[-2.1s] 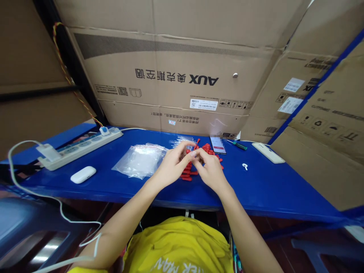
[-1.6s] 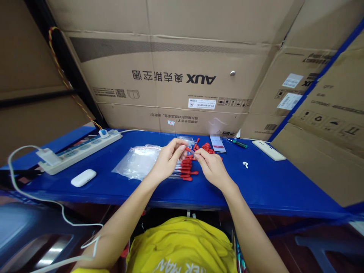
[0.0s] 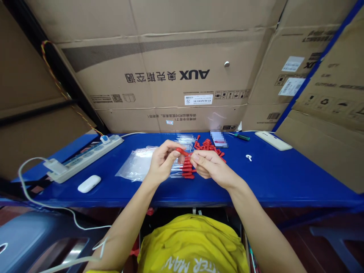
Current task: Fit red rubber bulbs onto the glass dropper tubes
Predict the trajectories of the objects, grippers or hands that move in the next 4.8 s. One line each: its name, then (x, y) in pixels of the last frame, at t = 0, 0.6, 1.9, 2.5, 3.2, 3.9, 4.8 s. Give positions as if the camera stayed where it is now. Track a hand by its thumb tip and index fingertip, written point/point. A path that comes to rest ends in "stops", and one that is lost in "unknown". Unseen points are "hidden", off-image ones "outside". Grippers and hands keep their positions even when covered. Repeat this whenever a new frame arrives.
red rubber bulb: (181, 152) (180, 153) (182, 151) (177, 152) (189, 153) (198, 158) (196, 155)
glass dropper tube: (189, 157) (185, 157) (190, 156) (185, 160) (199, 152) (207, 154) (206, 151)
left hand: (181, 152)/(183, 151) (177, 151)/(179, 150) (179, 154)/(187, 148) (177, 156)/(182, 153) (189, 156)/(188, 162) (198, 161)/(192, 168) (199, 159)/(199, 161)
right hand: (192, 155)/(196, 168) (186, 155)/(190, 169) (189, 154)/(197, 169) (188, 158)/(186, 175) (211, 139)/(211, 157) (221, 139)/(215, 155) (215, 137)/(213, 153)

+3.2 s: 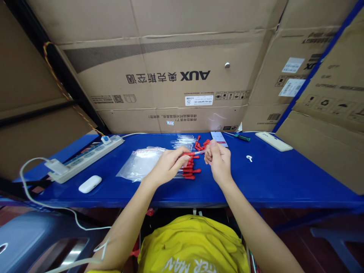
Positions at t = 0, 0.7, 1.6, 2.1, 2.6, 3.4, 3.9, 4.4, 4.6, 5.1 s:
red rubber bulb: (189, 154) (198, 159) (196, 156) (180, 150) (180, 155) (179, 142) (186, 156) (187, 155) (187, 155) hidden
glass dropper tube: (200, 152) (207, 155) (207, 152) (191, 151) (190, 154) (187, 150) (183, 153) (180, 155) hidden hidden
left hand: (190, 156)/(189, 162) (199, 162)/(193, 169) (200, 160)/(199, 162) (182, 152)/(182, 151) (177, 155)/(180, 155) (184, 144)/(183, 140) (181, 157)/(187, 154) (179, 159)/(187, 151) (177, 157)/(183, 150) (192, 156)/(195, 155)
right hand: (212, 140)/(212, 157) (222, 139)/(216, 155) (215, 138)/(213, 154) (196, 153)/(197, 153) (197, 154)/(193, 152) (192, 155)/(189, 154) (201, 149)/(197, 150) (200, 151)/(197, 151) (201, 152)/(197, 152) (198, 155)/(194, 155)

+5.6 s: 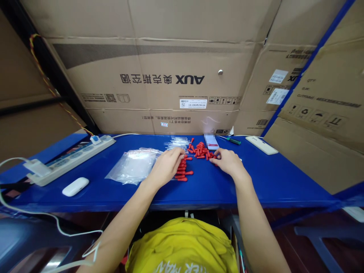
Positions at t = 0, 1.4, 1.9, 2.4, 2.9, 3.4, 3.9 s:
red rubber bulb: (216, 157) (187, 152) (186, 152) (187, 153) stops
right hand: (211, 159)/(215, 158) (182, 156)/(188, 152) (183, 155)/(190, 154) (185, 157)/(190, 155) (185, 156)/(190, 156) (186, 157)/(190, 156) (186, 155)/(188, 151)

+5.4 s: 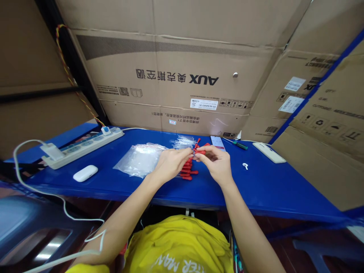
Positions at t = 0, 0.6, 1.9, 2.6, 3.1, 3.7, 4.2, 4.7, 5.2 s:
glass dropper tube: (193, 151) (194, 153) (195, 153) (195, 153) (194, 151) (183, 146) (184, 148) (189, 150) (186, 154)
red rubber bulb: (200, 152) (200, 152) (200, 152) (199, 152) (199, 151) (173, 138) (176, 140) (183, 145) (181, 149)
left hand: (190, 155)/(189, 159) (192, 157)/(190, 161) (192, 156)/(190, 161) (191, 156)/(189, 162) (193, 155)/(194, 156) (189, 145)/(183, 145) (175, 133)/(177, 142) (183, 141)/(186, 145) (182, 143)/(184, 149)
right hand: (195, 156)/(197, 151) (202, 155)/(204, 154) (202, 154)/(203, 154) (200, 155)/(201, 155) (202, 151)/(201, 149) (189, 154)/(187, 153) (192, 155)/(187, 154) (191, 153)/(191, 163) (189, 156)/(190, 165)

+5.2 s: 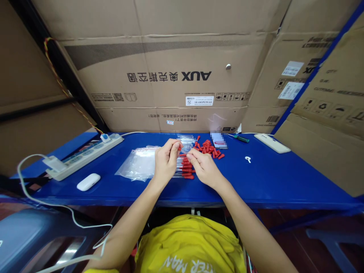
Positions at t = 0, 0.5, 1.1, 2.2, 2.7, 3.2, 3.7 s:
red rubber bulb: (179, 149) (176, 149) (176, 153) (180, 146) (184, 153) stops
left hand: (179, 143)/(182, 149) (173, 143)/(177, 148) (172, 148)/(178, 153) (176, 142)/(180, 150) (183, 145)/(178, 157) (182, 147)/(178, 158) (182, 148)/(176, 160)

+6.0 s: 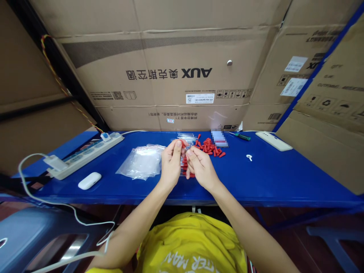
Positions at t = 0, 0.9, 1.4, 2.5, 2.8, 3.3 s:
left hand: (181, 141)/(186, 147) (181, 139)/(186, 140) (180, 138)/(181, 137) (184, 149)/(182, 145) (184, 148)/(182, 147) (187, 148)/(184, 147)
right hand: (186, 150)/(189, 162) (191, 150)/(195, 161) (190, 150)/(188, 158) (193, 153)/(200, 166) (192, 154)/(199, 166) (191, 153)/(197, 164)

